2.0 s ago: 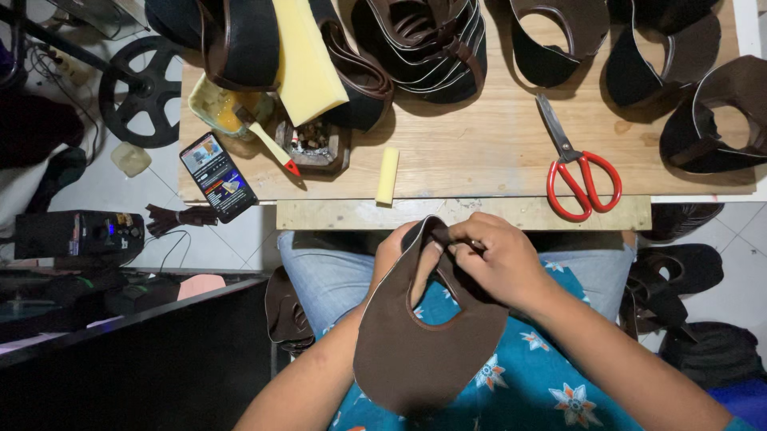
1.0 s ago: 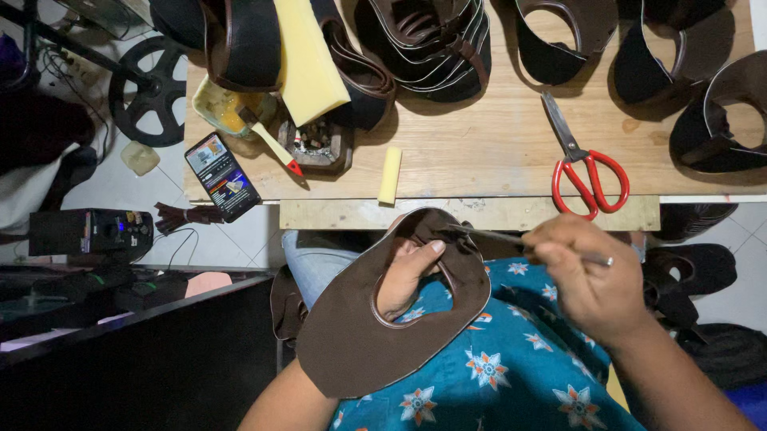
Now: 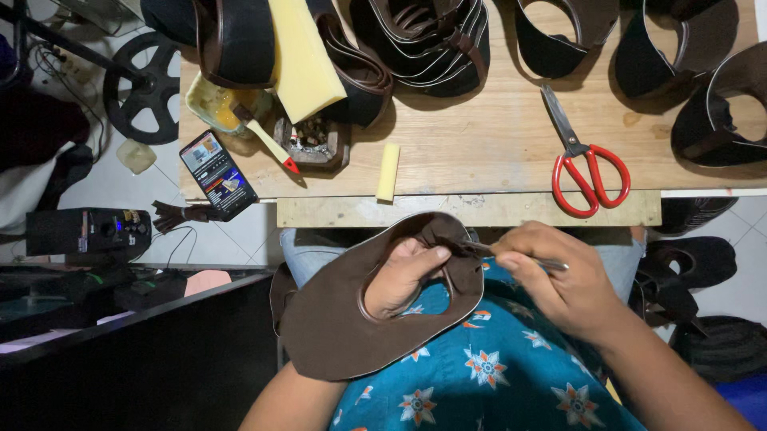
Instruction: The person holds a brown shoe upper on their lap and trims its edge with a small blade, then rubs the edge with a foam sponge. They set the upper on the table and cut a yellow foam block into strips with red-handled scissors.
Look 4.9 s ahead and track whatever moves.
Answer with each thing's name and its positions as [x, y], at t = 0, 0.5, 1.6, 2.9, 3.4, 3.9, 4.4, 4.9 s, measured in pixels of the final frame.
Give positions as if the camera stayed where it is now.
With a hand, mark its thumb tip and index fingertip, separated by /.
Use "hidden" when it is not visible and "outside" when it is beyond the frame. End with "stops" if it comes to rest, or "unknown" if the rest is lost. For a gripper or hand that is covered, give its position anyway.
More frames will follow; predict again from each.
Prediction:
brown and black shoe upper: [378, 304] [441, 293] [522, 238] [466, 260] [324, 222] [310, 242] [311, 246] [314, 257]
thin metal blade tool: [513, 256] [502, 231] hidden hidden [522, 219] [477, 271] [491, 275] [472, 280]
left hand: [449, 245]/[459, 243] [449, 247]/[450, 224] [458, 228]/[453, 234] [460, 243]/[459, 243] [396, 206]/[402, 199] [398, 207]/[404, 195] [403, 216]/[412, 207] [405, 211]/[413, 207]
right hand: [510, 258]/[505, 254] [476, 242]/[482, 237] [479, 220]/[472, 210] [470, 235]/[465, 220] [566, 209]/[533, 216] [492, 292]/[483, 281] [494, 286]/[490, 279] [467, 293]/[464, 284]

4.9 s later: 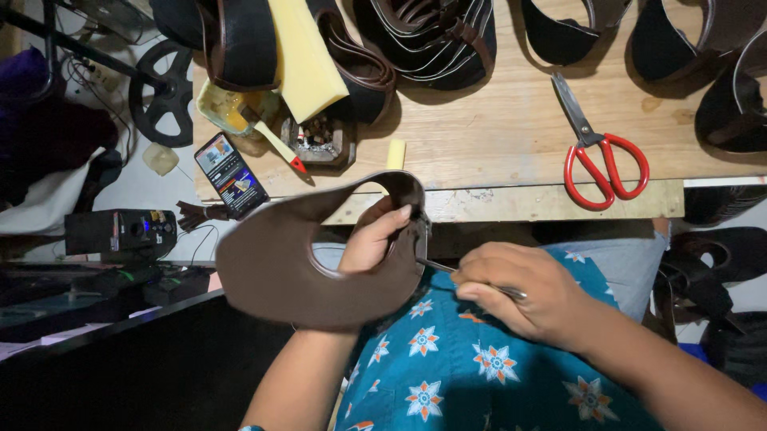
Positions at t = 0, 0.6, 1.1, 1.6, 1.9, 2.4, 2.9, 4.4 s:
brown and black shoe upper: [319, 256] [370, 270] [523, 236] [440, 269] [457, 242] [453, 259] [451, 261] [420, 247]
thin metal blade tool: [473, 278] [550, 214] [528, 202] [509, 192] [501, 192] [498, 203] [492, 210] [516, 193]
left hand: [408, 209]/[417, 204] [424, 222]/[425, 211] [445, 188]/[441, 192] [445, 198]/[446, 185] [454, 198]/[456, 186] [448, 198]/[450, 188] [448, 204]/[453, 193] [458, 216]/[465, 203]
right hand: [468, 292]/[465, 282] [546, 198]/[527, 211] [456, 226]/[460, 197] [468, 224]/[474, 207] [467, 213]/[461, 211] [470, 219]/[491, 203] [472, 219]/[482, 206] [484, 204]/[489, 201]

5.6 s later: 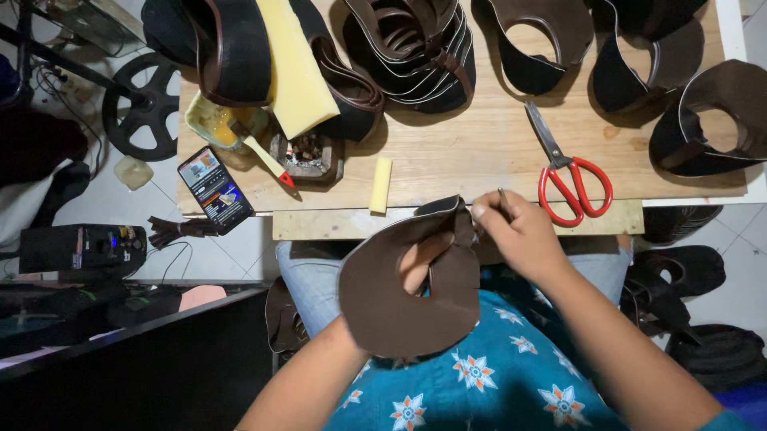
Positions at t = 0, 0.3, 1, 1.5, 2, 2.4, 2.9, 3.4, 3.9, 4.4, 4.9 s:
brown and black shoe upper: [407, 285] [432, 286] [447, 306] [431, 322] [444, 309] [439, 320] [431, 241] [471, 255] [460, 203] [465, 192] [497, 196]
thin metal blade tool: [505, 206] [497, 211] [475, 242] [484, 241] [487, 240] [485, 239] [498, 222] hidden hidden hidden hidden
left hand: [454, 259]/[461, 252] [454, 237]/[460, 231] [443, 235]/[443, 226] [454, 242]/[448, 227] [452, 234]/[444, 227] [454, 242]/[443, 232] [445, 241]/[448, 219] [450, 247]/[459, 235] [445, 199]/[440, 189] [443, 209]/[440, 207] [445, 250]/[451, 203]
right hand: [476, 211]/[473, 215] [475, 217]/[472, 211] [459, 249]/[472, 235] [463, 258]/[475, 248] [464, 251]/[482, 240] [464, 244]/[477, 239] [468, 233]/[482, 209] [475, 235]/[473, 232] [476, 205]/[482, 201] [467, 199]/[471, 182] [490, 182]/[488, 193]

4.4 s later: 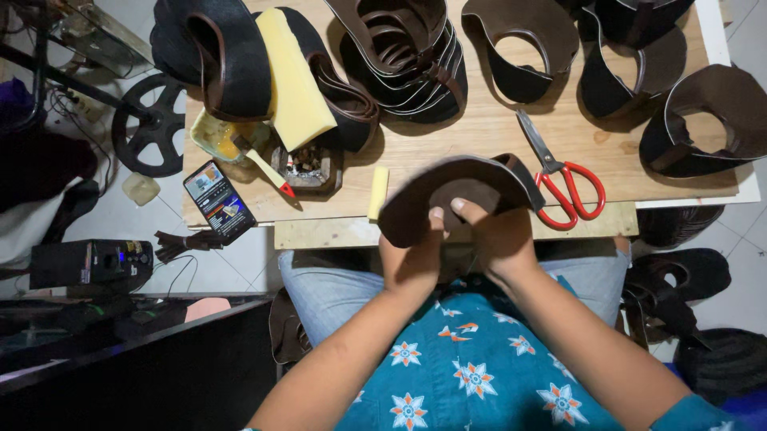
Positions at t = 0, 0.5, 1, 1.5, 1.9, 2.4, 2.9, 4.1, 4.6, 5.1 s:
brown and black shoe upper: [458, 198] [489, 201] [400, 246] [427, 308] [431, 300] [410, 275] stops
thin metal blade tool: hidden hidden [467, 228] [463, 230] [480, 220] [463, 234] [482, 223] [480, 213] [501, 245] [499, 244]
left hand: [437, 214]/[434, 212] [440, 253]/[445, 208] [429, 238]/[435, 220] [430, 241]/[432, 235] [418, 230]/[414, 223] [440, 244]/[440, 230] [441, 233]/[442, 241] [443, 241]/[434, 245] [440, 232]/[432, 239] [443, 235]/[433, 242]
right hand: [460, 204]/[463, 188] [483, 188]/[482, 199] [450, 250]/[443, 237] [448, 241]/[454, 237] [456, 241]/[459, 234] [454, 242]/[456, 233] [458, 232]/[457, 228] [466, 223]/[462, 215] [490, 242]/[486, 240] [487, 241]/[483, 241]

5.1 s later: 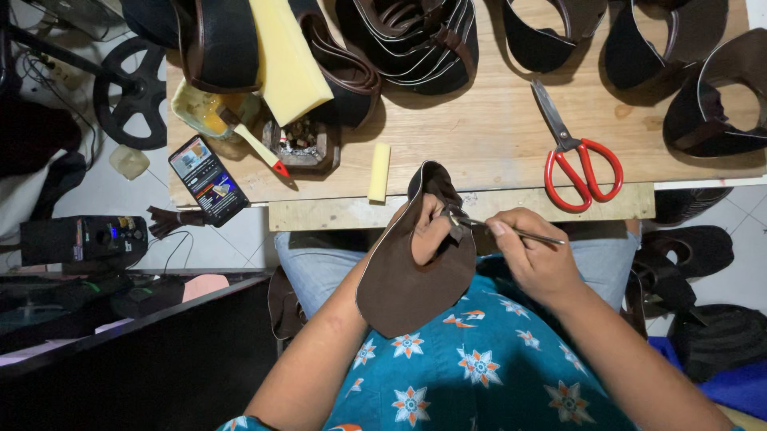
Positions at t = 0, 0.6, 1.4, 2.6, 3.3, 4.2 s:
brown and black shoe upper: [417, 259] [415, 260] [410, 258] [399, 265] [397, 283] [419, 257]
thin metal blade tool: [511, 230] [519, 229] [519, 208] [510, 221] [561, 198] [490, 204]
left hand: [449, 219]/[439, 227] [445, 218]/[439, 221] [440, 204]/[444, 203] [441, 217]/[441, 209] [429, 222]/[444, 235] [454, 243]/[446, 209]
right hand: [497, 227]/[493, 226] [508, 223]/[502, 225] [514, 199]/[501, 209] [506, 212]/[491, 218] [572, 176]/[543, 192] [466, 226]/[457, 224]

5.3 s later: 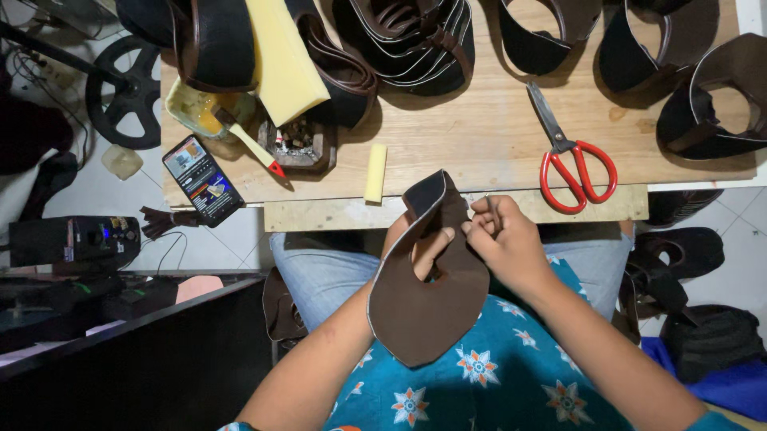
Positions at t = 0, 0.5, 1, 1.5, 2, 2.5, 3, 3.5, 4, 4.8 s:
brown and black shoe upper: [428, 278] [446, 277] [419, 237] [427, 283] [436, 258] [501, 198] [494, 94] [537, 134] [500, 129] [558, 64]
thin metal blade tool: [491, 215] [484, 222] [493, 207] [492, 209] [496, 200] [590, 148] hidden hidden hidden hidden
left hand: [449, 233]/[455, 210] [449, 222]/[452, 225] [449, 232]/[457, 213] [451, 225]/[457, 217] [457, 227]/[462, 212] [464, 194]/[454, 146] [431, 155]/[431, 174] [450, 183]/[454, 164] [431, 172]/[426, 171] [482, 211]/[444, 154]
right hand: [467, 225]/[473, 212] [467, 231]/[477, 222] [467, 221]/[465, 218] [465, 220]/[467, 219] [472, 217]/[474, 217] [518, 152]/[532, 153] [495, 140]/[509, 115] [486, 141]/[485, 137] [485, 155]/[493, 131] [519, 140]/[515, 146]

